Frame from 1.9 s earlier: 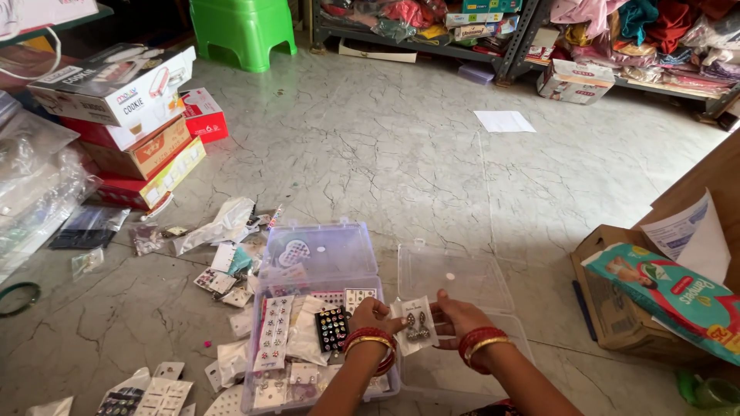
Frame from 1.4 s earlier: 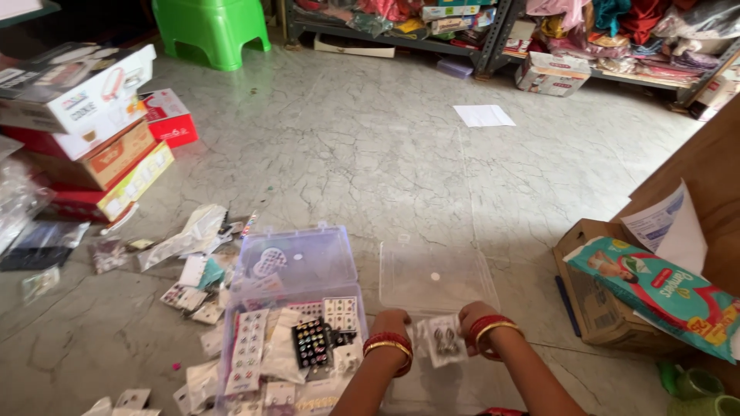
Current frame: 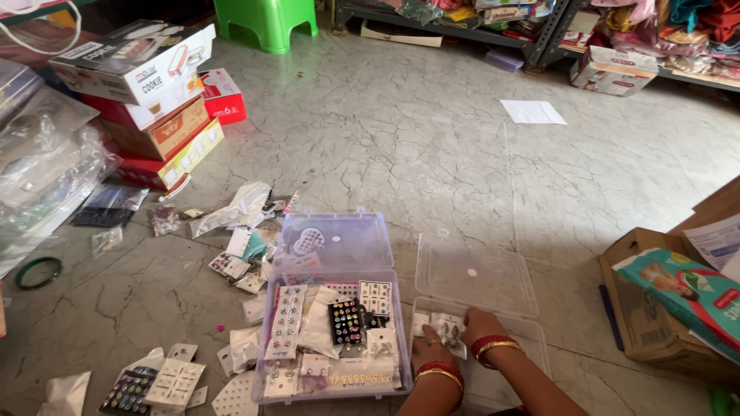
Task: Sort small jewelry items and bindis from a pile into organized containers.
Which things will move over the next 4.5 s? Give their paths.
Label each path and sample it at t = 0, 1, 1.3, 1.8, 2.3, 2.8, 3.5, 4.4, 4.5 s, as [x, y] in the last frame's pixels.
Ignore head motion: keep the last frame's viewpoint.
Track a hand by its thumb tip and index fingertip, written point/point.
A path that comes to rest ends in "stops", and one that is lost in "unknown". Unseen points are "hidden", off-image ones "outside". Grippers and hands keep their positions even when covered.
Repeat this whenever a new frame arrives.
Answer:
packet of round pink earrings: [244, 347] [244, 347] [248, 337] [253, 320] [259, 305] [287, 324] [384, 314] [391, 312] [390, 316]
small clear earring packet: [254, 309] [254, 309] [254, 309] [254, 309] hidden hidden [361, 301] hidden hidden
left hand: [447, 367]/[431, 338] [235, 305]/[228, 303] [220, 341]/[203, 332] [226, 328]/[229, 321] [255, 324]/[265, 290] [248, 342]/[251, 309] [357, 283]/[344, 293] [390, 320]/[381, 326] [387, 321]/[375, 329]
right hand: [458, 338]/[466, 325] [259, 310]/[255, 307] [243, 376]/[233, 341] [231, 355]/[235, 337] [267, 306]/[270, 299] [313, 316]/[312, 312] [396, 304]/[393, 303] [411, 312]/[405, 313] [405, 321]/[404, 324]

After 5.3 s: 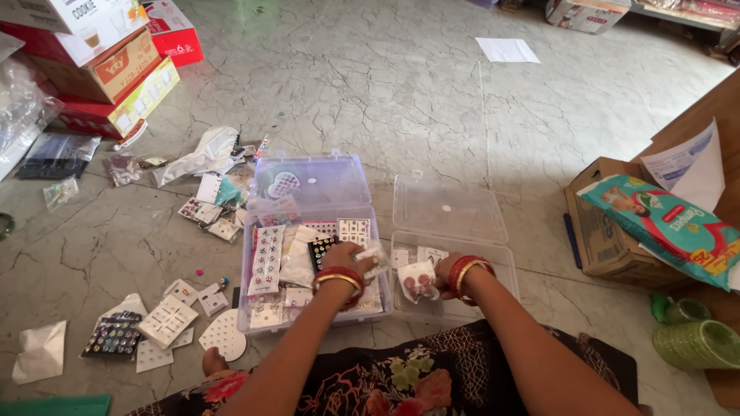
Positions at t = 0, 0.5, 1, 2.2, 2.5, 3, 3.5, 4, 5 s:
packet of round pink earrings: [417, 281] [432, 288] [428, 299] stops
small clear earring packet: [372, 260] hidden hidden hidden [440, 263] [434, 257] hidden hidden hidden
left hand: [377, 259]/[367, 254] [411, 269]/[403, 258] [400, 267]/[394, 256] [405, 280]/[397, 261] [400, 272]/[391, 255] [403, 271]/[398, 258] [411, 281]/[405, 266] [334, 224]/[340, 217] [224, 240]/[215, 238]
right hand: [432, 280]/[434, 285] [436, 284]/[439, 287] [453, 294]/[455, 293] [431, 276]/[435, 282] [465, 277]/[468, 278] [432, 269]/[427, 272] [427, 266]/[420, 262] [400, 255]/[397, 248] [378, 257]/[375, 253]

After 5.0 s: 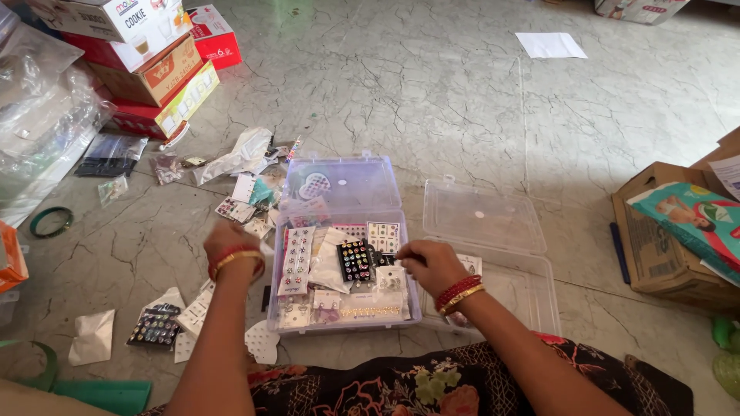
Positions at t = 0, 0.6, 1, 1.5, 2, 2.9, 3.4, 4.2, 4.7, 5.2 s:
small card with blue earring: hidden [403, 245] [443, 259] [426, 290] hidden hidden hidden hidden hidden hidden
card of dark dangling earrings: hidden hidden hidden hidden hidden [241, 204] [232, 197] [256, 176] [270, 191] [341, 231]
small white card of gold earrings: hidden hidden hidden hidden hidden [258, 230] [258, 230] [263, 232] [243, 210] [313, 227]
left hand: [250, 236]/[241, 233] [395, 255]/[384, 241] [397, 259]/[395, 249] [416, 274]/[417, 267] [309, 217]/[308, 217] [246, 221]/[238, 206] [231, 198]/[231, 196] [267, 241]/[264, 217] [245, 222]/[249, 215] [312, 234]/[318, 225]
right hand: [403, 262]/[401, 258] [400, 251]/[397, 245] [448, 256]/[443, 252] [423, 263]/[420, 255] [336, 215]/[334, 210] [260, 204]/[261, 203] [240, 191]/[241, 186] [256, 163]/[258, 162] [270, 178]/[271, 180] [337, 214]/[334, 213]

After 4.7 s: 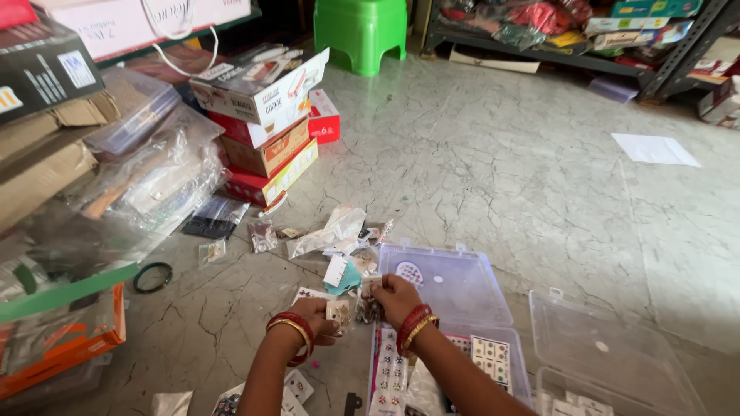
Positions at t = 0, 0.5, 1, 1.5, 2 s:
card of dark dangling earrings: [369, 298] [446, 365] outside outside outside
small white card of gold earrings: [339, 314] [417, 355] [501, 390] outside outside
left hand: [338, 327]/[342, 319] [414, 362]/[418, 349] [502, 395]/[497, 376] outside/[517, 393] outside/[531, 408]
right hand: [372, 285]/[371, 286] [445, 344]/[439, 340] [541, 406]/[530, 406] [550, 413]/[543, 405] [565, 414]/[562, 407]

